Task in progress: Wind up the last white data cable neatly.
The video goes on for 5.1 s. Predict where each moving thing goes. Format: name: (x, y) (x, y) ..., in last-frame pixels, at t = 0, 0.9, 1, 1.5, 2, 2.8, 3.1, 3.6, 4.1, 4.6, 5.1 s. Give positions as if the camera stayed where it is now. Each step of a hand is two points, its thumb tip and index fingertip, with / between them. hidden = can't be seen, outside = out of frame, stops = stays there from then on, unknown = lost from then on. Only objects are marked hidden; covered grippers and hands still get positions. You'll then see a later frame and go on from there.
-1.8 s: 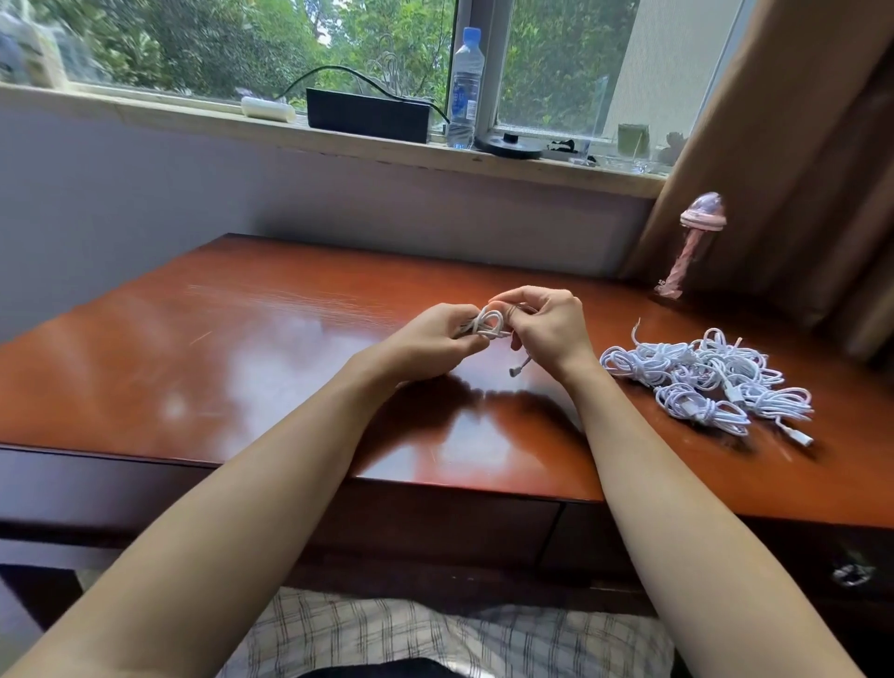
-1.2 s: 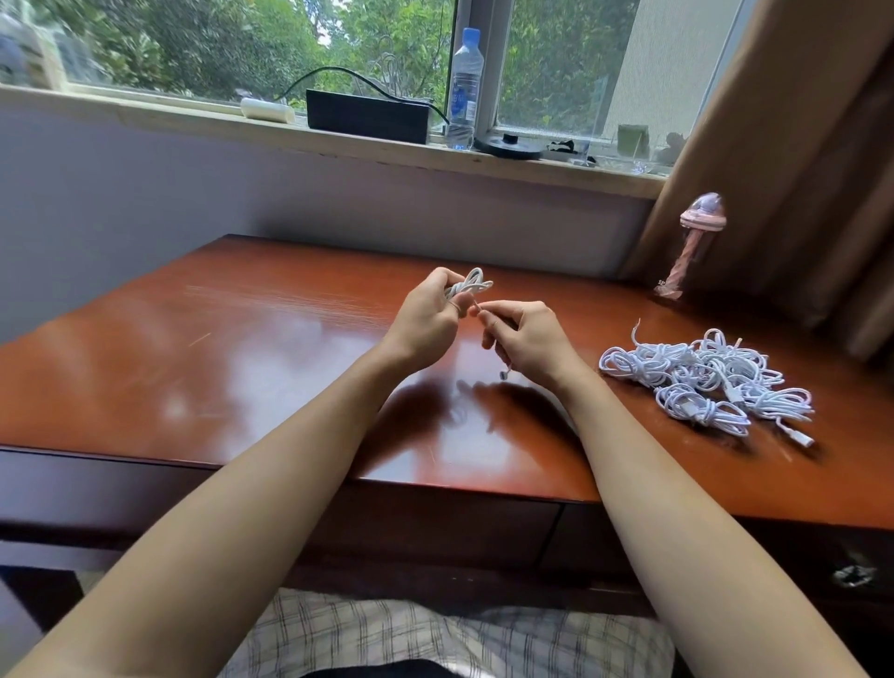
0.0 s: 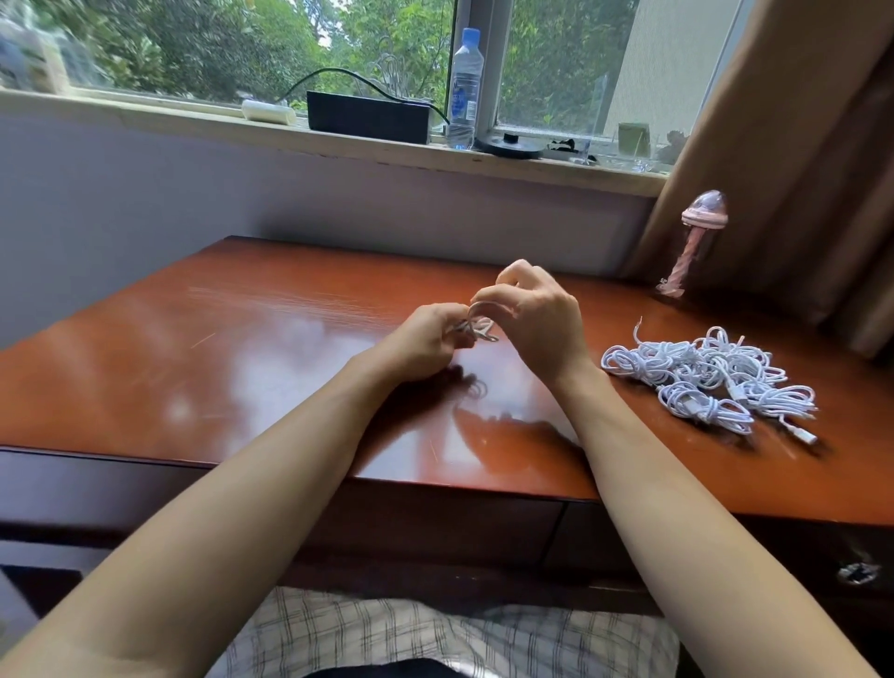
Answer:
off-white coiled data cable: (474, 327) (475, 291) (470, 288) (450, 290) (466, 316) (492, 311) (484, 306) (484, 304) (473, 295) stops
left hand: (466, 337)/(476, 334) (471, 291)/(474, 290) (463, 287)/(466, 290) (444, 285)/(448, 296) (476, 326)/(469, 318) (491, 314)/(482, 309) (477, 308)/(473, 294) (484, 306)/(479, 293) (481, 295)/(470, 286) (479, 297)/(467, 286) (484, 301)/(475, 292)
right hand: (476, 300)/(479, 302) (479, 316)/(479, 333) (482, 316)/(475, 323) (469, 308)/(472, 300) (476, 300)/(471, 297) (503, 293)/(495, 292) (503, 294)/(488, 290) (503, 297)/(484, 284) (492, 296)/(488, 279) (486, 300)/(483, 284) (490, 301)/(488, 276)

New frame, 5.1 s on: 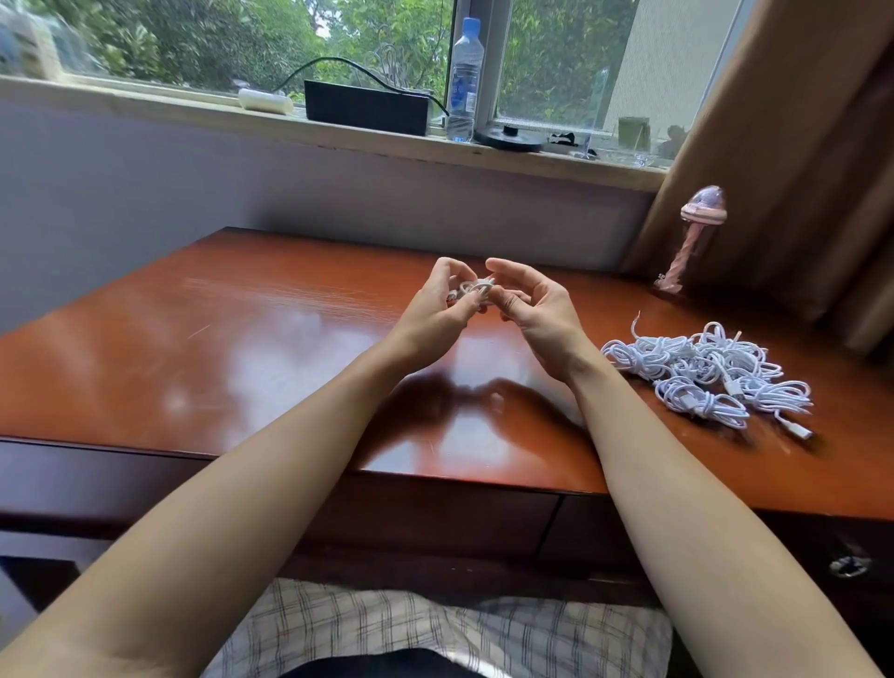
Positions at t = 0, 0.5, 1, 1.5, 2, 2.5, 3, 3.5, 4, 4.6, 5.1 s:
off-white coiled data cable: (472, 291) (472, 299) (475, 301) (474, 293) (469, 290) (463, 279) (471, 288) (470, 285) (482, 299) (572, 322) (598, 344)
left hand: (482, 294)/(473, 285) (472, 301)/(479, 296) (464, 303)/(478, 300) (471, 299)/(476, 295) (475, 298)/(472, 287) (454, 284)/(461, 281) (467, 287)/(467, 284) (475, 288)/(457, 283) (487, 311)/(476, 297) (571, 331)/(565, 323) (601, 355)/(590, 349)
right hand: (488, 294)/(487, 269) (487, 299)/(484, 280) (496, 303)/(493, 288) (493, 292)/(497, 291) (482, 298)/(492, 294) (483, 297)/(492, 302) (500, 297)/(503, 289) (503, 285)/(493, 281) (511, 300)/(501, 282) (592, 331)/(584, 312) (612, 352)/(601, 334)

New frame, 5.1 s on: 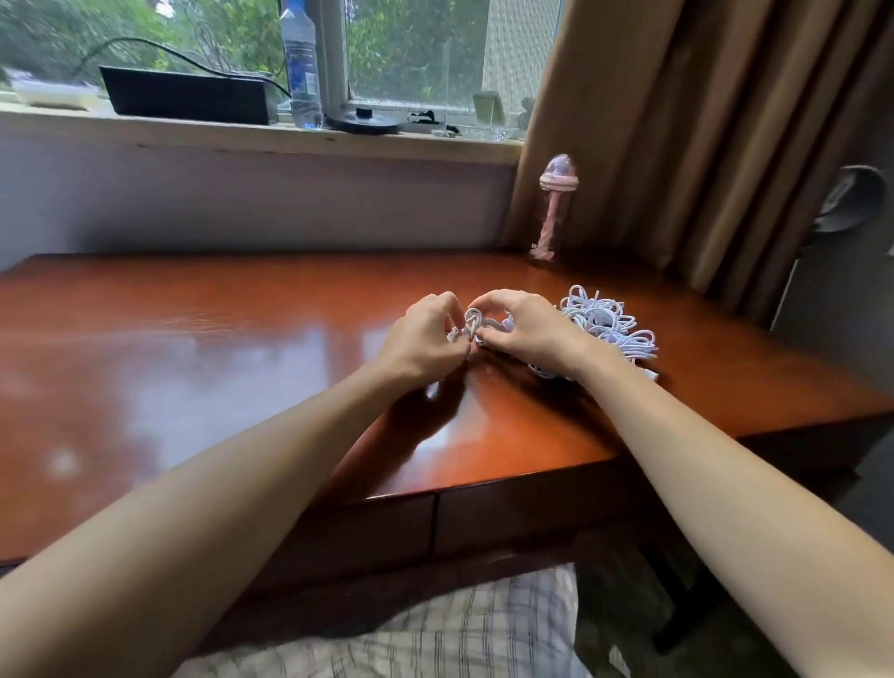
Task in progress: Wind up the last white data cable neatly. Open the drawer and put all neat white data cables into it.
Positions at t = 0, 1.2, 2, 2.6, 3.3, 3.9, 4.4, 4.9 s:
off-white coiled data cable: (468, 327) (394, 367) (379, 393) stops
wooden desk drawer with ring pull: (154, 587) (154, 587) (154, 587) (154, 587) (81, 586) (61, 617) outside outside
left hand: (472, 337)/(461, 333) (389, 379)/(386, 362) (304, 491)/(289, 426) outside (1, 631)/outside outside outside outside
right hand: (484, 331)/(473, 314) (411, 374)/(409, 349) (367, 464)/(356, 415) outside/(99, 637) outside/(35, 622) outside/(34, 626) outside/(5, 666) outside

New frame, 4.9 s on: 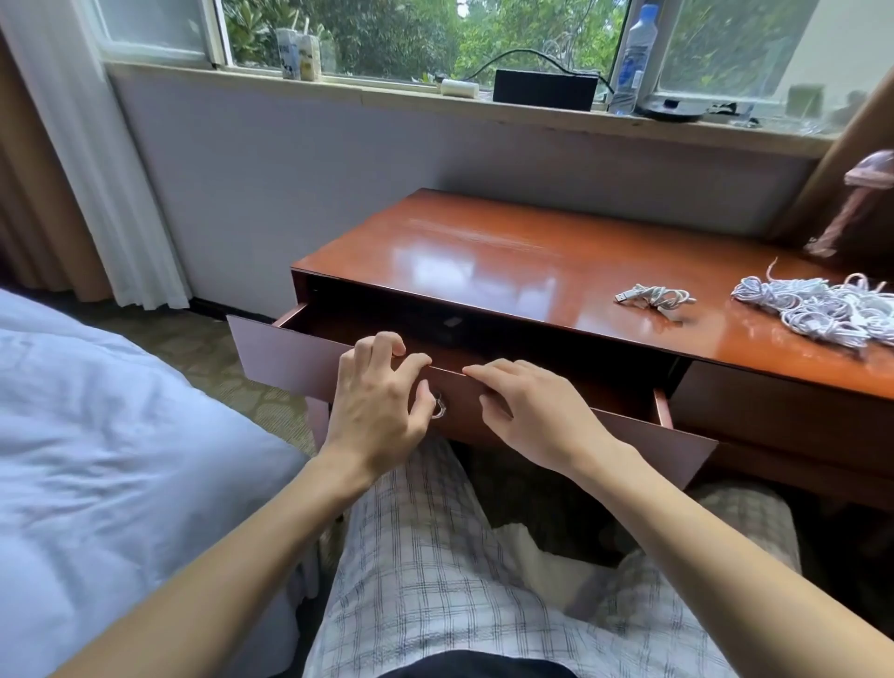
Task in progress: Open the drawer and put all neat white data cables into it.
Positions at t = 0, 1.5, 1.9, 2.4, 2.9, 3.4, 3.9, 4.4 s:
off-white coiled data cable: (654, 298) (654, 298) (654, 298) (654, 298) (654, 296) (633, 328) (614, 429) (606, 458)
wooden desk drawer with ring pull: (430, 396) (441, 435) stops
left hand: (423, 383)/(421, 362) (553, 337)/(556, 320) (630, 313)/(640, 291) (649, 296)/(660, 273) (646, 298)/(649, 290) (634, 328)/(626, 321) (615, 430)/(602, 418) (613, 458)/(605, 445)
right hand: (485, 395)/(467, 368) (598, 367)/(584, 339) (675, 322)/(662, 302) (689, 306)/(681, 288) (663, 305)/(660, 290) (643, 338)/(647, 318) (626, 437)/(617, 417) (620, 461)/(613, 444)

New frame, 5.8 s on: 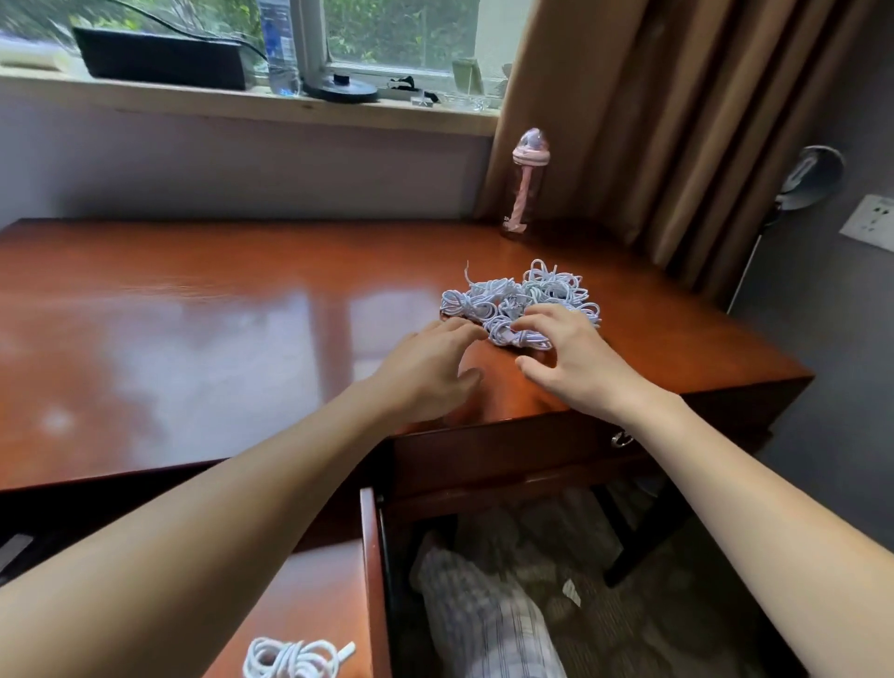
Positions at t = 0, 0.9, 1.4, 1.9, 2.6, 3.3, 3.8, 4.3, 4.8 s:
white bundled data cable: (518, 335) (506, 351) (396, 397) (292, 516) (302, 606) stops
white bundled data cable: (467, 305) (467, 305) (467, 305) (467, 305) (467, 305) (467, 305) (467, 305) (475, 311) (464, 328)
left hand: (479, 369)/(486, 330) (485, 348)/(488, 329) (371, 389)/(376, 371) (264, 508)/(273, 493) (283, 596)/(293, 578) (361, 447)/(376, 420) (462, 349)/(469, 321) (462, 322)/(467, 295) (446, 326)/(453, 316)
right hand: (520, 359)/(513, 325) (508, 359)/(495, 332) (407, 412)/(394, 376) (308, 533)/(294, 499) (307, 626)/(294, 582) (405, 432)/(390, 408) (497, 352)/(486, 326) (492, 326)/(481, 294) (477, 339)/(466, 311)

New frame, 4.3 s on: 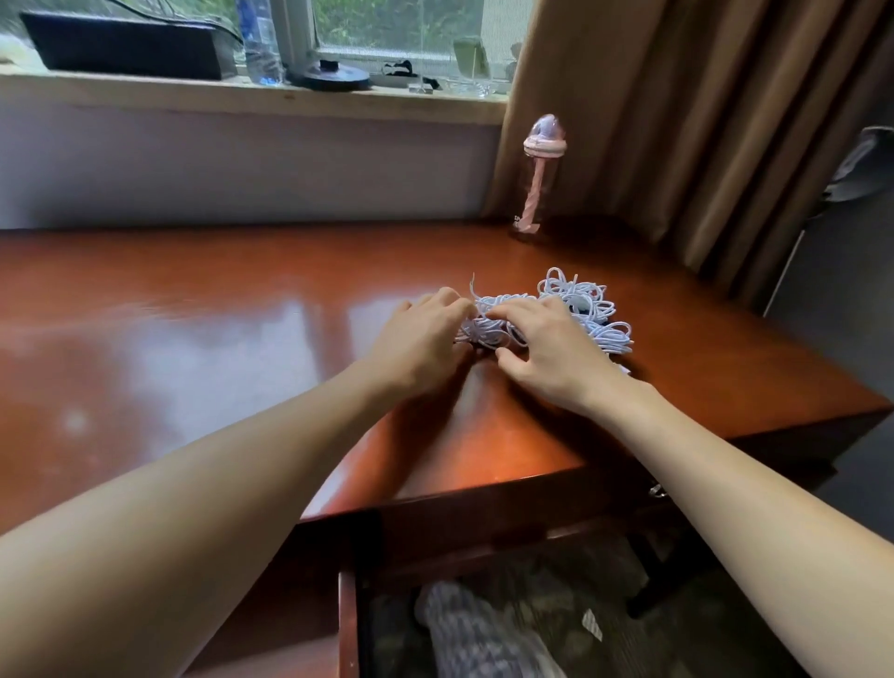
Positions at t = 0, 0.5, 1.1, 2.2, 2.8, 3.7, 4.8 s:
white bundled data cable: (483, 331) (471, 354) (324, 468) (277, 658) stops
white bundled data cable: (506, 303) (506, 303) (506, 303) (506, 303) (506, 303) (515, 313) (465, 336)
left hand: (468, 346)/(474, 313) (448, 355)/(456, 343) (287, 486)/(293, 466) outside/(255, 658) (323, 578)/(358, 517) (492, 331)/(501, 284) (464, 336)/(461, 327)
right hand: (504, 352)/(490, 313) (486, 369)/(473, 335) (340, 491)/(327, 460) outside/(273, 649) (399, 522)/(383, 490) (535, 325)/(530, 302) (523, 335)/(513, 326)

